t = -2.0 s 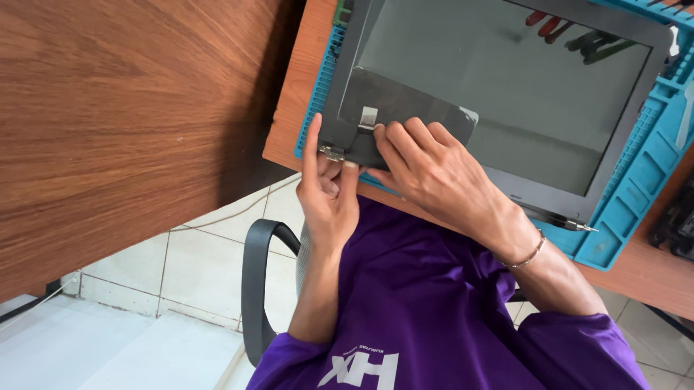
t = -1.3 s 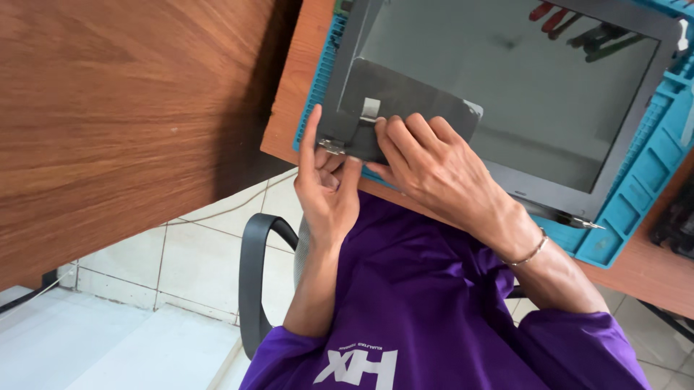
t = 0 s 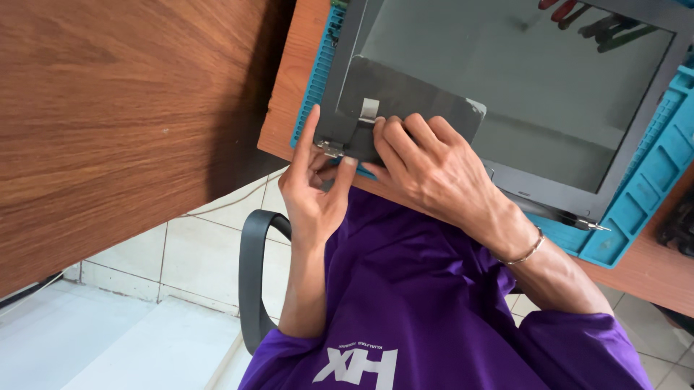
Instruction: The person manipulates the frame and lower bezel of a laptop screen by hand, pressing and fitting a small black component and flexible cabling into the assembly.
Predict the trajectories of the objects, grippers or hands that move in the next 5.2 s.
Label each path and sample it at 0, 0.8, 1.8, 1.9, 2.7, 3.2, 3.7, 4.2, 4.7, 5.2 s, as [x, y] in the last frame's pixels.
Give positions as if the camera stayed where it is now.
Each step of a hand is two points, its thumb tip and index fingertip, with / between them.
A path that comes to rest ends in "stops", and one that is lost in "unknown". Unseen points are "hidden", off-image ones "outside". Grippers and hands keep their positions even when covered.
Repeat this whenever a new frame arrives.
left hand: [355, 154]/[314, 108] [332, 154]/[313, 108] [336, 155]/[328, 144] [337, 155]/[330, 147] [331, 153]/[330, 158] [329, 153]/[329, 155] [328, 151]/[326, 150] [393, 177]/[387, 157] [465, 201]/[486, 156] [480, 193]/[496, 155]
right hand: [371, 165]/[387, 126] [370, 167]/[386, 121] [386, 171]/[389, 130] [385, 171]/[388, 130] [385, 170]/[389, 131] [388, 169]/[389, 132] [396, 177]/[403, 135] [404, 182]/[416, 136] [521, 217]/[549, 165] [528, 214]/[555, 175]

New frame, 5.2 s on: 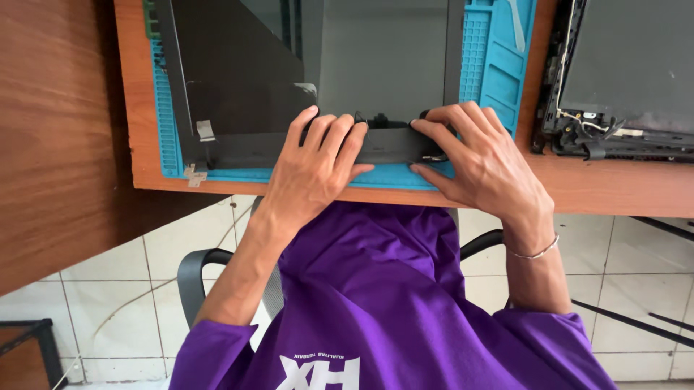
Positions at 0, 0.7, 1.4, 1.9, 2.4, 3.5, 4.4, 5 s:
laptop screen assembly with black bezel: [312, 52] [311, 57] [318, 58] [322, 58] [326, 56] [327, 45] [325, 46] [317, 50]
left hand: [370, 163]/[361, 123] [400, 161]/[396, 120] [389, 143]/[397, 122] [389, 146]/[404, 115] [398, 145]/[411, 115] [403, 146]/[414, 113] [400, 149]/[411, 116] [414, 151]/[400, 117]
right hand: [417, 168]/[418, 122] [414, 166]/[417, 124] [432, 165]/[435, 149] [436, 165]/[438, 149] [439, 164]/[441, 148] [438, 165]/[439, 147] [439, 165]/[441, 147] [443, 165]/[450, 147]

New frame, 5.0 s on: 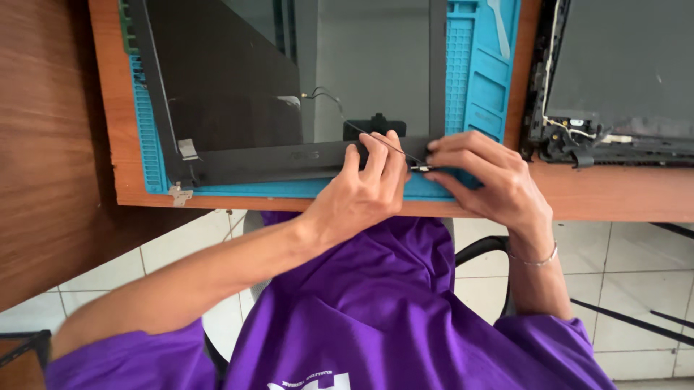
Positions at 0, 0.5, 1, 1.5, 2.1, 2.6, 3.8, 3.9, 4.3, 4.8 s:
laptop screen assembly with black bezel: [294, 66] [289, 70] [292, 79] [289, 82] [295, 84] [295, 82] [305, 86] [315, 83] [356, 75] [356, 75]
left hand: [399, 162]/[384, 128] [410, 181]/[405, 159] [398, 182]/[407, 167] [398, 179]/[393, 133] [400, 178]/[397, 135] [397, 167]/[395, 133] [339, 180]/[330, 140] [341, 180]/[330, 142] [238, 169]/[223, 146] [158, 155]/[159, 142]
right hand: [429, 175]/[435, 158] [425, 174]/[431, 169] [428, 176]/[433, 170] [427, 184]/[419, 137] [430, 182]/[422, 134] [422, 183]/[413, 137] [363, 186]/[363, 142] [353, 186]/[356, 139] [318, 170]/[320, 93] [224, 132]/[210, 77]

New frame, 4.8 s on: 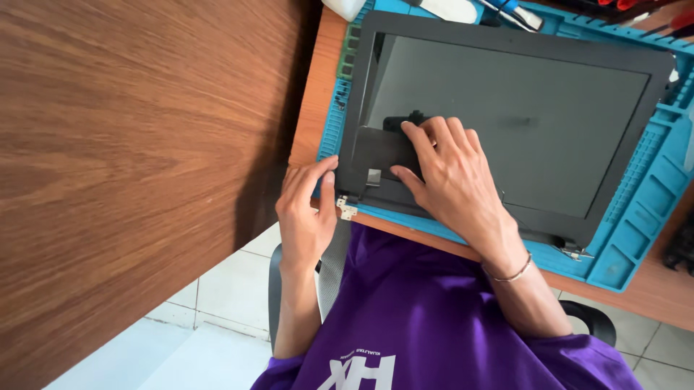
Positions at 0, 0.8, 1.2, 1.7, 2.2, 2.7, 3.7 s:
left hand: [330, 172]/[333, 160] [340, 164]/[339, 149] [370, 162]/[368, 126] [377, 155]/[378, 130] [378, 156]/[380, 135] [379, 211]/[379, 175] [381, 212]/[385, 177]
right hand: [396, 170]/[407, 122] [433, 176]/[433, 130] [455, 193]/[466, 143] [423, 225]/[433, 180] [411, 213]/[424, 189] [406, 215]/[421, 186] [401, 210]/[412, 181]

